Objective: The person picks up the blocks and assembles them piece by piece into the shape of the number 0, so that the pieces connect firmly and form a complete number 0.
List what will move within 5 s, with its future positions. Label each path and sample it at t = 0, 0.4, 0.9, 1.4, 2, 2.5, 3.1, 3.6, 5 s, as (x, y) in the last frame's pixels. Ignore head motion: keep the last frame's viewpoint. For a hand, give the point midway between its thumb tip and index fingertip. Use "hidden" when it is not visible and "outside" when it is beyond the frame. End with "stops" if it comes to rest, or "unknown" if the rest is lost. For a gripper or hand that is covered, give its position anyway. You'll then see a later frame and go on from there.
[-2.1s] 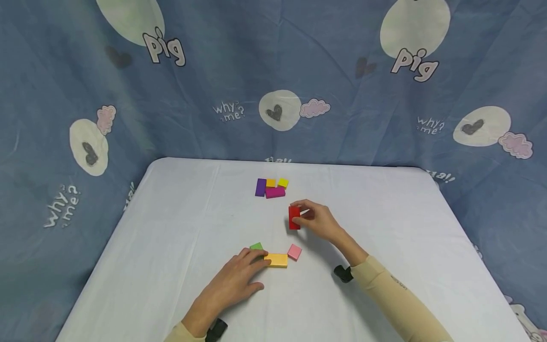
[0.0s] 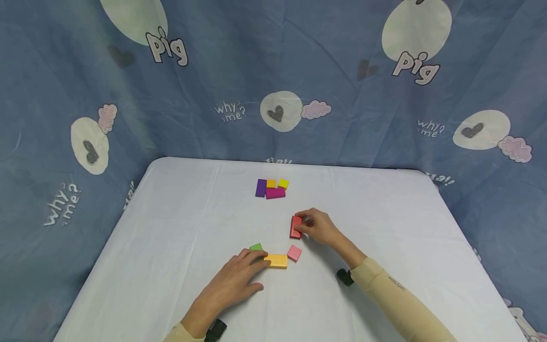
left hand: (259, 274) (260, 274) (259, 274) (260, 275) (260, 274) (260, 274) (261, 273) (262, 267) (245, 195)
right hand: (287, 221) (287, 224) (286, 227) (286, 228) (287, 228) (291, 225) (272, 274) stops

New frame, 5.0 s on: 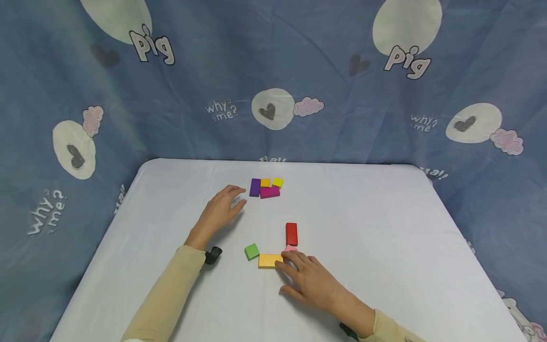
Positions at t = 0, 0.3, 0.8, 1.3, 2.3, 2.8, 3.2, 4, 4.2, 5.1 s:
purple rectangular block: (255, 187) (255, 187) (255, 187) (256, 187) (253, 187) (253, 187) (255, 191) (253, 194) (253, 197) (252, 209)
left hand: (239, 196) (242, 190) (246, 187) (249, 185) (249, 185) (249, 186) (251, 187) (250, 191) (251, 193) (248, 205)

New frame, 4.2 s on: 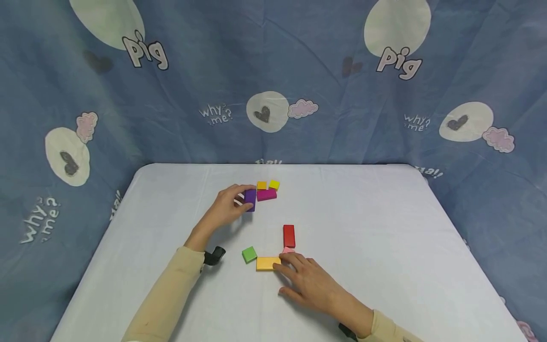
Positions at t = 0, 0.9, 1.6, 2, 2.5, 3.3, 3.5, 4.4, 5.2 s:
purple rectangular block: (250, 199) (248, 211) (248, 223) (248, 228) (249, 229) (247, 231) stops
left hand: (247, 196) (245, 208) (243, 219) (244, 224) (245, 226) (243, 226) (244, 227) (243, 229) (247, 268)

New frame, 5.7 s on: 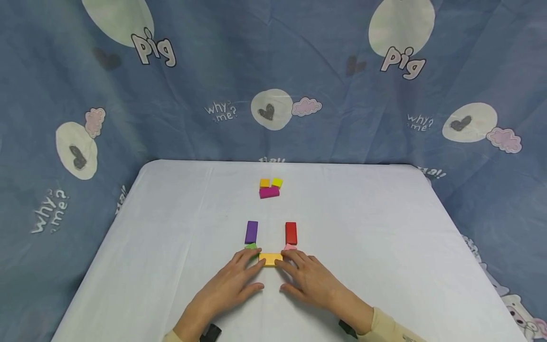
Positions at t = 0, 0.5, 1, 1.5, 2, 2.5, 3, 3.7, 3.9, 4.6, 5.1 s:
small yellow square block: (277, 182) (277, 182) (277, 182) (277, 182) (277, 182) (277, 182) (277, 182) (278, 182) (279, 180) (278, 183) (284, 192)
right hand: (270, 273) (271, 270) (291, 212) (290, 186) (278, 180) (272, 180) (271, 182) (270, 181) (272, 179) (271, 180) (277, 187)

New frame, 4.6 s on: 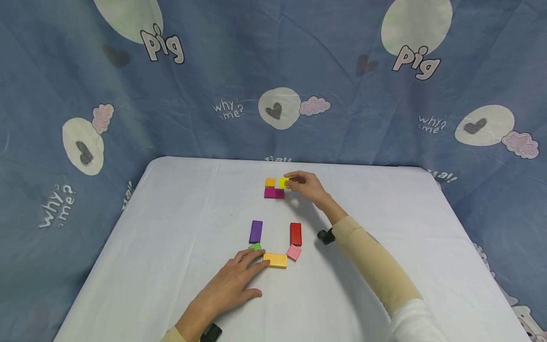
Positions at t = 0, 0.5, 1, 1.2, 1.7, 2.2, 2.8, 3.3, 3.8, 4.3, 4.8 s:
small yellow square block: (285, 183) (290, 192) (293, 203) (294, 206) (292, 210) (290, 211) (291, 211) (291, 215) stops
right hand: (278, 180) (283, 187) (283, 197) (282, 201) (280, 206) (279, 207) (281, 207) (281, 211) (281, 212) (281, 211) (286, 229)

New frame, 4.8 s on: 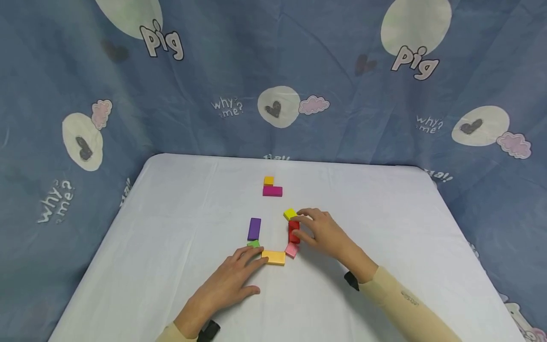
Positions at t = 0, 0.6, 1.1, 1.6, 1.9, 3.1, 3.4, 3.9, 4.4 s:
left hand: (257, 274) (257, 274) (259, 263) (246, 208) (248, 189) (260, 178) (260, 180) (261, 181) (255, 178)
right hand: (285, 226) (274, 269) stops

